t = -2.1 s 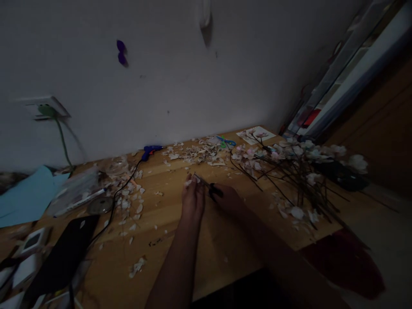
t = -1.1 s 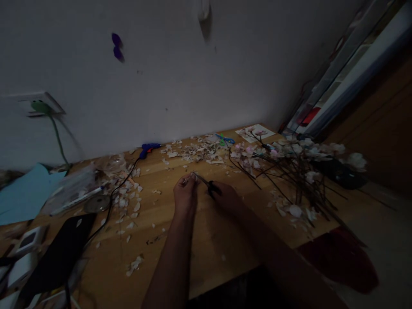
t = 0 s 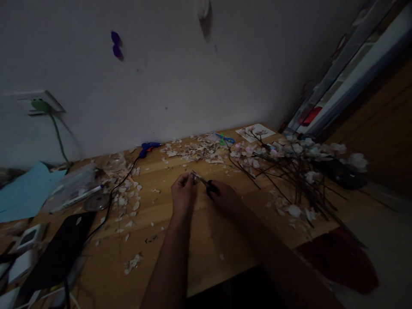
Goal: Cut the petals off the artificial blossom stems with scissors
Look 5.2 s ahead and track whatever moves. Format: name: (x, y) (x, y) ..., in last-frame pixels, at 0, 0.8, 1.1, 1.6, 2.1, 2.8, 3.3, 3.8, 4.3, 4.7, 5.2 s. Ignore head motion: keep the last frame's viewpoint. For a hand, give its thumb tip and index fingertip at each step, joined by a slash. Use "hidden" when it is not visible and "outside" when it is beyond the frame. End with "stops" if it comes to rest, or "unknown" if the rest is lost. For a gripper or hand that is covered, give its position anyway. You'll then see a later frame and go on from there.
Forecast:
black-handled scissors: (207, 185) (208, 184) (208, 184) (207, 184) (208, 184) (219, 175) (209, 187) (282, 230) (223, 173) (226, 173) (223, 177)
small white petal piece: (194, 178) (197, 179) (197, 178) (197, 179) (197, 178) (196, 179) (197, 183) (197, 181) (209, 180) (216, 179) (215, 181)
left hand: (195, 174)/(194, 176) (198, 178)/(195, 177) (196, 176)/(195, 177) (198, 177)/(195, 176) (199, 178)/(197, 178) (197, 179)/(196, 179) (199, 183)/(195, 181) (200, 180)/(198, 179) (207, 185)/(209, 183) (216, 187)/(217, 182) (215, 184)/(212, 180)
right hand: (208, 191)/(207, 190) (208, 191)/(207, 190) (210, 191)/(207, 190) (209, 191)/(207, 190) (209, 192)/(207, 190) (219, 183)/(215, 181) (208, 196)/(206, 193) (282, 239)/(269, 229) (212, 180)/(213, 177) (216, 179)/(216, 177) (216, 184)/(217, 180)

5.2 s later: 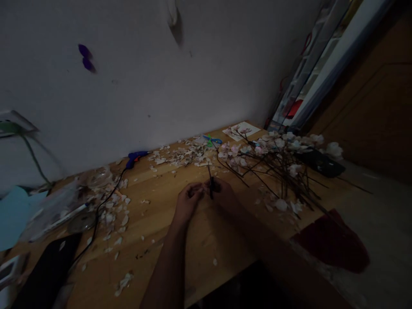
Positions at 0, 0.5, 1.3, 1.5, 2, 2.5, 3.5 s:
black-handled scissors: (211, 181) (205, 185) (201, 191) (201, 191) (205, 186) (201, 192) (201, 192)
small white petal piece: (203, 186) (186, 183) (188, 185) (188, 185) (183, 183) (187, 185) (188, 185)
left hand: (203, 189)/(201, 185) (188, 184)/(184, 182) (189, 185)/(186, 185) (189, 185)/(186, 184) (184, 183)/(180, 182) (187, 185)/(183, 185) (189, 185)/(186, 184)
right hand: (205, 189)/(206, 185) (203, 194)/(206, 189) (203, 197)/(204, 195) (203, 197)/(204, 195) (206, 194)/(206, 189) (202, 199)/(204, 198) (203, 198)/(204, 197)

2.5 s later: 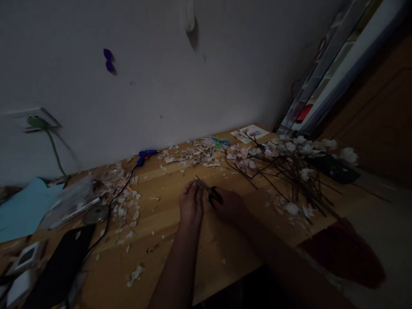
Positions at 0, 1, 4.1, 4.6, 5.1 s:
black-handled scissors: (210, 191) (210, 191) (223, 177) stops
left hand: (197, 183)/(193, 183) (199, 183)/(195, 182) (177, 154)/(174, 151) (191, 139)/(190, 143) (199, 149)/(202, 149)
right hand: (211, 198)/(213, 197) (212, 197)/(212, 197) (221, 180)/(218, 184) (221, 180)/(217, 181) (221, 180)/(217, 179)

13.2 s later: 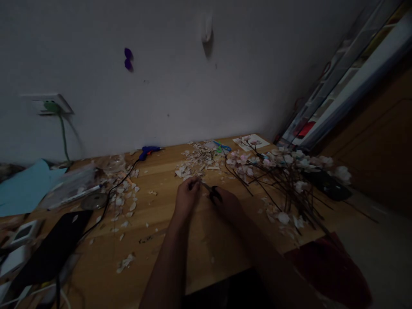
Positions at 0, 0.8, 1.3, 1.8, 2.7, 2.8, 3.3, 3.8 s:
black-handled scissors: (211, 190) (211, 190) (212, 189) (214, 187) (212, 189) (213, 188) (222, 183) (227, 181)
small pale pink petal piece: (198, 181) (200, 180) (200, 178) (198, 179) (200, 179) (199, 179) (211, 188) (217, 185)
left hand: (201, 183)/(202, 181) (203, 181)/(201, 180) (203, 180)/(202, 180) (201, 180)/(199, 179) (202, 181)/(200, 179) (201, 180)/(199, 180) (210, 187)/(208, 186) (217, 190)/(216, 185)
right hand: (213, 196)/(212, 194) (211, 196)/(212, 195) (213, 196)/(212, 195) (213, 194)/(214, 192) (214, 195)/(212, 192) (215, 194)/(212, 191) (216, 191)/(213, 188) (218, 186)/(218, 183)

